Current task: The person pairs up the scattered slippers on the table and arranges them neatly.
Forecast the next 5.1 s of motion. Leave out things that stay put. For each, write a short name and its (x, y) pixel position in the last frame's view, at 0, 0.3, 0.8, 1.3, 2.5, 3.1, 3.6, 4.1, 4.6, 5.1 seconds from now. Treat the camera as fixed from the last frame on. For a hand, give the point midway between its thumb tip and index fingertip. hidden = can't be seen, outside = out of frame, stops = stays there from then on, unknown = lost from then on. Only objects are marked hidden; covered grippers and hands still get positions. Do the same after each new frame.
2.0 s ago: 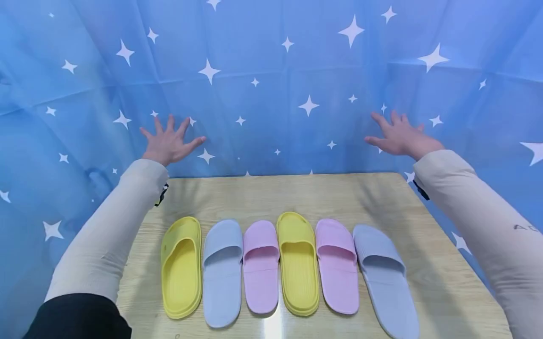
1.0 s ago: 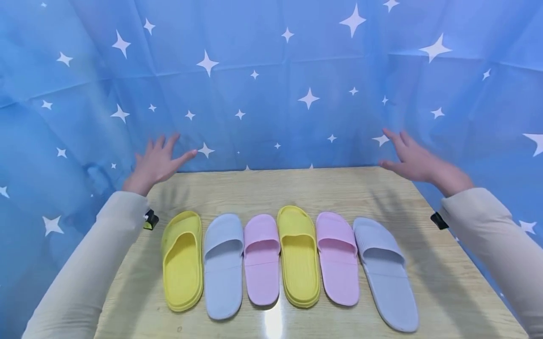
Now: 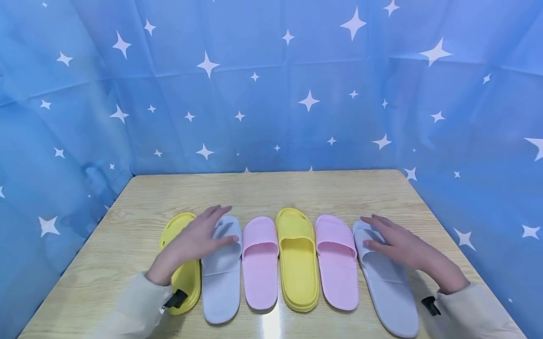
light gray-blue slipper: (221, 268) (221, 268) (221, 267) (221, 263) (225, 237) (226, 228) (228, 220) (229, 216) (230, 212) (229, 206)
light gray-blue slipper: (385, 275) (385, 275) (385, 275) (385, 267) (376, 239) (373, 227) (370, 219) (368, 215) (366, 212) (365, 209)
left hand: (240, 222) (247, 237) (249, 244) (246, 236) (248, 212) unknown
right hand: (368, 229) (364, 238) (361, 247) (363, 240) (358, 215) (354, 206) (352, 199) (351, 195) (351, 191) (350, 190)

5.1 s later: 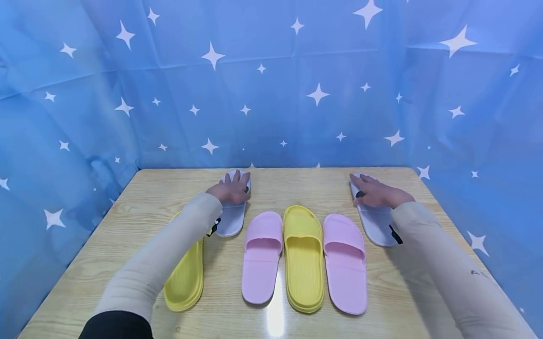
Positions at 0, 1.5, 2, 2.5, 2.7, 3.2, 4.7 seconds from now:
light gray-blue slipper: (233, 202) (243, 196) (266, 194) (290, 190) (299, 190) (320, 190) (367, 198)
light gray-blue slipper: (374, 209) (376, 207) (378, 207) (379, 207) (380, 206) (380, 201) (403, 198)
left hand: (255, 184) (259, 175) (282, 176) (306, 174) (315, 175) (333, 174) (374, 176)
right hand: (359, 189) (364, 184) (364, 184) (365, 185) (365, 184) (368, 182) (386, 181)

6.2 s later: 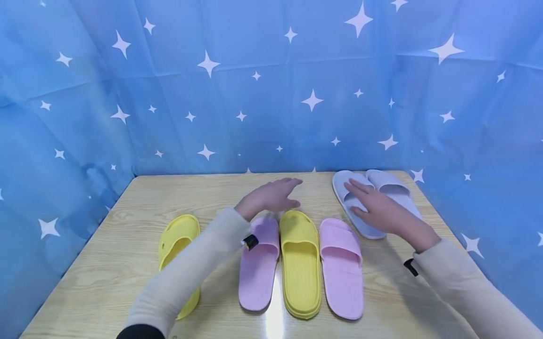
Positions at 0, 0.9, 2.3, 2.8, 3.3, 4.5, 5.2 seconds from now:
pink slipper: (259, 263) (259, 263) (255, 255) (248, 245) (248, 244) (246, 238) (254, 223)
pink slipper: (342, 267) (343, 267) (340, 257) (337, 247) (333, 240) (332, 237) (328, 226)
left hand: (308, 192) (284, 237) (278, 230) (271, 220) (270, 220) (263, 217) (271, 204)
right hand: (355, 197) (327, 247) (324, 236) (322, 224) (319, 219) (323, 217) (320, 206)

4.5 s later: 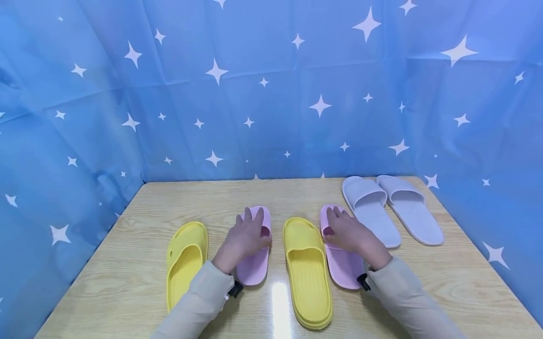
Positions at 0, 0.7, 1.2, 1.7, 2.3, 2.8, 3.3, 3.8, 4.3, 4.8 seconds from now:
pink slipper: (254, 245) (262, 230) (282, 207) (304, 198) (307, 195) (301, 202) (304, 203) (304, 203) (302, 202) (298, 202)
pink slipper: (342, 245) (339, 234) (336, 225) (334, 219) (333, 213) (332, 212) (329, 203) stops
left hand: (271, 223) (279, 210) (297, 195) (313, 181) (311, 174) (313, 184) (316, 183) (314, 186) (309, 190) (297, 184)
right hand: (332, 224) (330, 213) (328, 204) (326, 199) (327, 191) (325, 194) (321, 186) (323, 184) (323, 185) (317, 189)

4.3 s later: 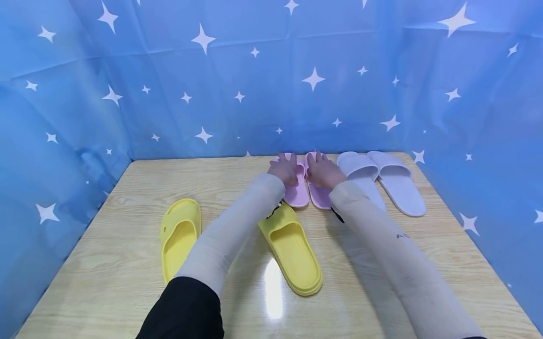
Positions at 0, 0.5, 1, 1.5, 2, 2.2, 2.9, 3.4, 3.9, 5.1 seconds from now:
yellow slipper: (180, 243) (180, 243) (180, 243) (186, 251) (190, 253) (192, 255) (194, 251) (193, 245) (195, 243) (201, 229)
yellow slipper: (290, 246) (290, 246) (290, 246) (286, 254) (286, 256) (285, 256) (284, 255) (276, 247) (269, 237) hidden
left hand: (301, 168) (289, 163) (217, 192) (206, 215) (207, 225) (209, 228) (211, 224) (215, 219) (217, 215) (225, 201)
right hand: (315, 163) (309, 167) (275, 216) (264, 240) (262, 243) (263, 241) (263, 239) (259, 228) (253, 217) unknown

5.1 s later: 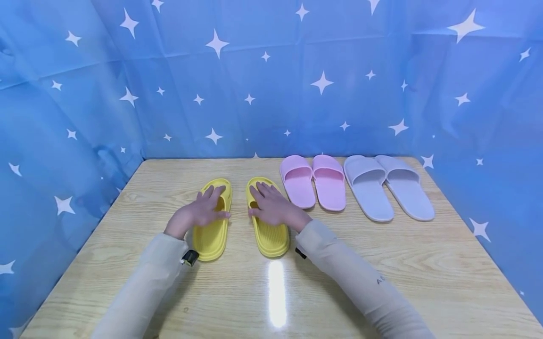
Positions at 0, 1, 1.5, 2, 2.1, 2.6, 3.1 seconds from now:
yellow slipper: (212, 219) (225, 201) (231, 196) (234, 189) stops
yellow slipper: hidden (265, 200) (264, 195) (265, 190) stops
left hand: (233, 199) (247, 183) (252, 177) (255, 172) stops

